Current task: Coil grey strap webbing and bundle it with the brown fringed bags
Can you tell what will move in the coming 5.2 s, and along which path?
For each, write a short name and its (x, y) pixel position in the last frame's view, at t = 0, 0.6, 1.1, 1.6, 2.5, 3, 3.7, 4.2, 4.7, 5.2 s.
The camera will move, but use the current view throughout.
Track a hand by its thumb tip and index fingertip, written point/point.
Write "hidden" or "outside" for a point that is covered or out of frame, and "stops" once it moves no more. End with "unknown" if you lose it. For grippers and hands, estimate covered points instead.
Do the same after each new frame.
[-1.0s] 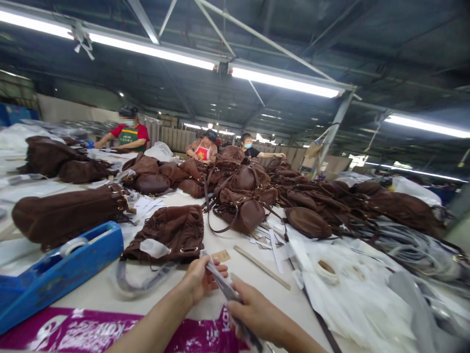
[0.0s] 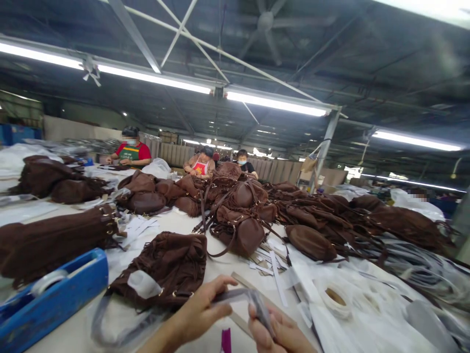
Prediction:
short grey plastic-wrapped strap: (248, 295) (231, 256) (229, 262) (263, 326) (243, 275) (224, 304) (231, 318) outside (234, 329) (226, 305)
left hand: (232, 306)/(238, 299) (227, 272)/(228, 285) (216, 272)/(222, 286) (243, 293)/(252, 301) (240, 289)/(240, 306) (227, 306)/(238, 314) (230, 307)/(231, 318) (227, 346)/(234, 351) (228, 340)/(238, 324) (220, 320)/(230, 311)
right hand: (266, 320)/(246, 313) (226, 254)/(227, 245) (243, 269)/(237, 267) unknown

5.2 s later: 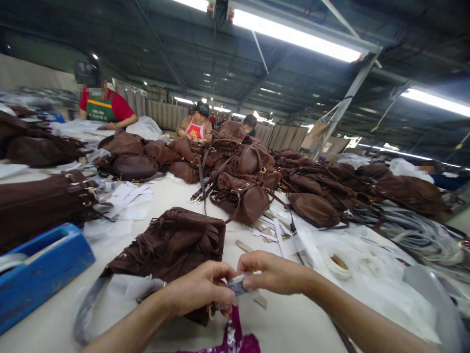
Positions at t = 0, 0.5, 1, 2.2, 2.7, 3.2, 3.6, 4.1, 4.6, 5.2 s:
short grey plastic-wrapped strap: (236, 286) (227, 265) (225, 264) (224, 262) (225, 263) (232, 268) (232, 267) (230, 269) (226, 265) (228, 270)
short tan paper strip: (259, 300) (259, 300) (249, 288) hidden (243, 278) (235, 274) (228, 262) (223, 259) (226, 267) (224, 263)
left hand: (230, 306)/(240, 292) (233, 272)/(231, 272) (231, 266)/(227, 262) (225, 260)/(217, 261) (226, 261)/(218, 262) (232, 275)/(226, 266) (233, 275)/(231, 268) (233, 272)/(227, 266) (226, 268)/(219, 264) (226, 278)/(221, 270)
right hand: (245, 291)/(243, 287) (236, 255)/(234, 252) (256, 297)/(256, 295) (257, 302)/(246, 280) (243, 277)/(246, 290) (234, 270)/(239, 287) (232, 272)/(234, 281) (230, 277)/(233, 287) (228, 286)/(226, 282) (233, 275)/(233, 283)

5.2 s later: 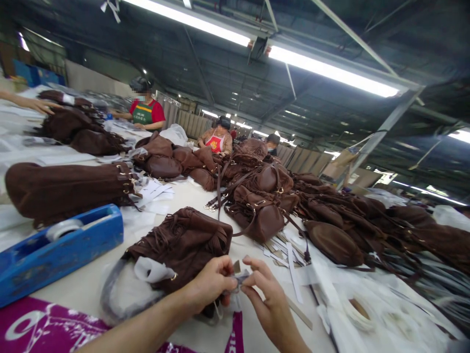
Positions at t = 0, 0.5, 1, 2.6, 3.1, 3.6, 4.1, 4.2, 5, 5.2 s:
short grey plastic-wrapped strap: (239, 278) (235, 286) (232, 288) hidden hidden (250, 285) (248, 282) (247, 281) (243, 276) (241, 269)
short tan paper strip: (237, 270) (239, 282) (236, 287) hidden hidden (250, 285) (250, 283) (249, 281) (244, 276) (242, 271)
left hand: (238, 285)/(233, 276) (236, 298)/(232, 289) (233, 295)/(234, 285) unknown
right hand: (245, 284)/(243, 292) (239, 292)/(250, 300) (242, 286)/(239, 295) outside outside (317, 345)/outside (252, 290)/(253, 310) (254, 292)/(255, 310) (273, 302)/(268, 278) (257, 306)/(263, 279)

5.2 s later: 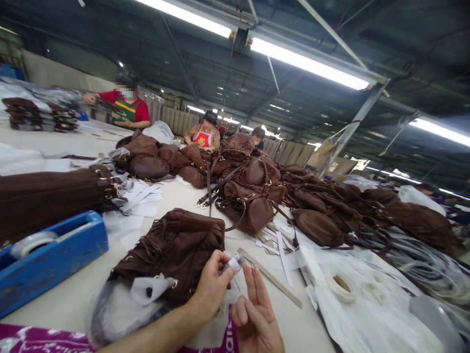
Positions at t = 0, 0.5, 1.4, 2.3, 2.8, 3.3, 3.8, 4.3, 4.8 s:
short grey plastic-wrapped strap: (234, 264) (233, 262) (239, 268) (243, 273) (244, 280) (248, 285) (250, 288) (247, 280) (250, 280)
short tan paper strip: (234, 265) (232, 262) (238, 269) (241, 275) (240, 280) (244, 285) (246, 287) (245, 282) (250, 284)
left hand: (240, 267)/(231, 267) (238, 265)/(230, 266) (240, 264)/(233, 269) (240, 273)/(239, 278) (243, 275)/(237, 279) (246, 284)/(242, 290) (246, 289)/(245, 296) (245, 293)/(243, 279) (245, 276)/(247, 280)
right hand: (250, 297)/(255, 271) (231, 296)/(245, 266) (279, 306)/(273, 302) (253, 295)/(251, 315) (240, 278)/(238, 290) (243, 285)/(247, 287) (250, 293)/(254, 283) (250, 288)/(252, 275) (253, 288)/(256, 275)

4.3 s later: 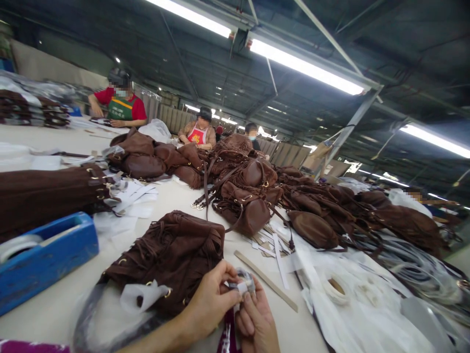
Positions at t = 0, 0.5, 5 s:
short grey plastic-wrapped strap: (243, 284) (246, 285) (216, 240)
left hand: (241, 298)/(240, 284) (242, 281)/(244, 285) outside
right hand: (247, 293)/(248, 279) (249, 293)/(252, 279) (290, 323)/(288, 340)

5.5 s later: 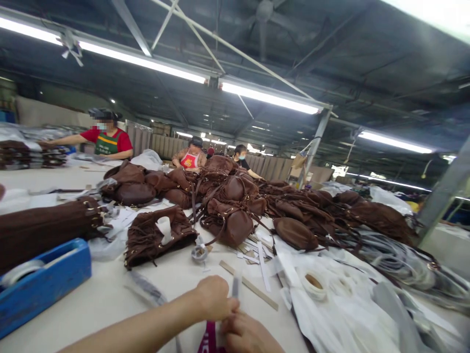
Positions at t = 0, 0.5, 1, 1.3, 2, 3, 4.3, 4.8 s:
long grey plastic-wrapped strap: (158, 302) (160, 303) (173, 341) (172, 337) (179, 283) (187, 277) (191, 286) (182, 295)
left hand: (236, 301)/(224, 305) (244, 312)/(248, 307) outside/(255, 324) outside/(260, 348) (227, 278)/(231, 285) (229, 295)/(225, 299) (258, 342)/(252, 338) (257, 348)/(257, 348)
right hand: (219, 345)/(226, 352) (260, 289)/(255, 307) (253, 279)/(253, 287) (256, 280)/(253, 283) (246, 299)/(251, 316) (253, 328)/(233, 292) (259, 350)/(245, 314) (269, 326)/(271, 341)

